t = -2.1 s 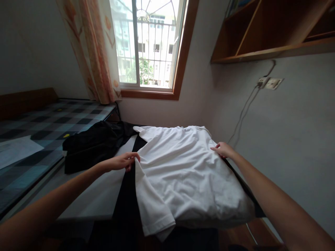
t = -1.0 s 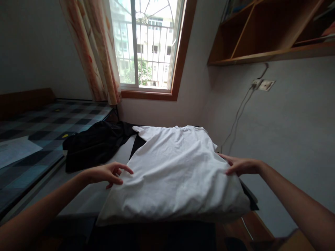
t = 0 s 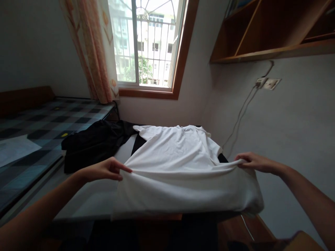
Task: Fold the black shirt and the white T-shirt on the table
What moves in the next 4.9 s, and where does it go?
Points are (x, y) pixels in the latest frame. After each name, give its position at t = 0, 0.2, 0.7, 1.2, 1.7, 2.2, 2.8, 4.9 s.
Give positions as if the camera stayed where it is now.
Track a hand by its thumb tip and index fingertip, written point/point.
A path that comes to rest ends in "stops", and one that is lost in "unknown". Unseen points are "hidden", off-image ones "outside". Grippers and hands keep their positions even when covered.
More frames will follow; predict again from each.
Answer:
white T-shirt: (181, 167) (181, 168) (179, 169) (176, 167) (175, 167) (176, 168) (179, 174) (179, 177)
right hand: (237, 167)/(237, 167) (236, 160)/(234, 160) (225, 162)/(232, 164) (199, 136)/(202, 131) (201, 136)/(201, 130) (197, 143)/(201, 140) (200, 149)/(199, 147) (215, 143)/(212, 142)

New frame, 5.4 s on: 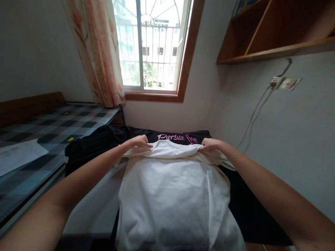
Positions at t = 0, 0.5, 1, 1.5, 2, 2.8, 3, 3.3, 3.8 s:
white T-shirt: (175, 188) (175, 178) (173, 164) (167, 173) stops
left hand: (151, 149)/(145, 149) (148, 134)/(150, 131) (143, 119)/(150, 115) (143, 135)/(141, 134) (137, 136)/(134, 134) (140, 145)/(139, 137) (135, 134)/(134, 134) (132, 122)/(132, 121) (127, 120)/(129, 117)
right hand: (198, 153)/(206, 151) (198, 141)/(202, 143) unknown

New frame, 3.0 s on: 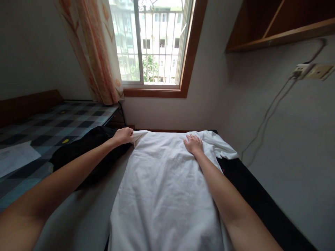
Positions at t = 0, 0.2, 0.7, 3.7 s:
white T-shirt: (170, 183) (170, 182) (168, 181) (177, 180)
left hand: (132, 136)/(132, 137) (128, 123)/(129, 121) (123, 120)/(126, 116) (155, 155)/(156, 148)

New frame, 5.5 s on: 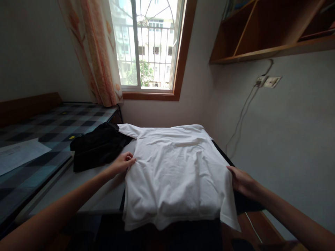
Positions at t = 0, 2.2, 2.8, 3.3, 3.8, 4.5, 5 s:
white T-shirt: (177, 171) (181, 169) (178, 166) (176, 165) (176, 165) (191, 173) (191, 173)
black Nike shirt: (96, 153) (96, 153) (96, 153) (96, 153) (96, 153) (92, 151) (100, 131)
left hand: (138, 160)/(133, 160) (139, 151)/(140, 148) (137, 148)/(140, 148) (137, 149)/(139, 148) (155, 166)/(156, 154) (115, 144)/(115, 143) (76, 99)/(79, 98)

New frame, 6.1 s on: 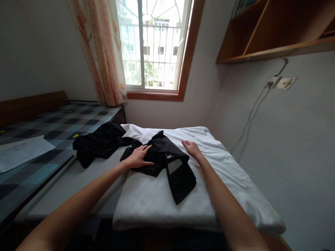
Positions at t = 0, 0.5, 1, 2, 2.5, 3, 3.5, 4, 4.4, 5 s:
black Nike shirt: (163, 158) (162, 156) (162, 157) (161, 161) (159, 157) (162, 159) (165, 160) (163, 165) (163, 167) (158, 157)
left hand: (152, 165)/(151, 146) (141, 151)/(147, 148) (117, 137)/(124, 136) (142, 162)/(146, 154) (126, 155)/(124, 157) (131, 143)/(137, 141) (149, 165)/(147, 161) (153, 160)/(155, 168) (153, 170)/(154, 168) (129, 139)/(132, 137)
right hand: (181, 142)/(180, 145) (182, 142)/(181, 145) (202, 137)/(196, 137) (161, 143)/(158, 140) (187, 120)/(187, 120) (196, 142)/(193, 140) (203, 135)/(201, 142) (191, 137)/(191, 140) (175, 145)/(176, 145) (192, 135)/(191, 135)

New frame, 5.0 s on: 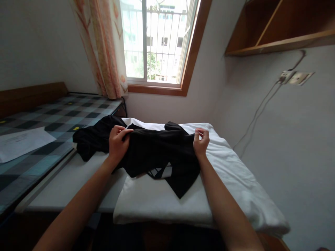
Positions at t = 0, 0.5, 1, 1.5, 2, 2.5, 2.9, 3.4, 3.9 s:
left hand: (130, 134)/(134, 131) (139, 149)/(132, 150) (133, 150)/(133, 146) (133, 141)/(133, 138) (134, 145)/(131, 142) (132, 139)/(132, 135) (131, 139)/(133, 137) stops
right hand: (197, 131)/(196, 131) (185, 141)/(186, 137) (192, 140)/(192, 141) (189, 137)/(190, 143) (191, 138)/(191, 141) (201, 133)/(200, 134) (195, 133)/(191, 133) (183, 143)/(183, 142) (211, 139)/(210, 136)

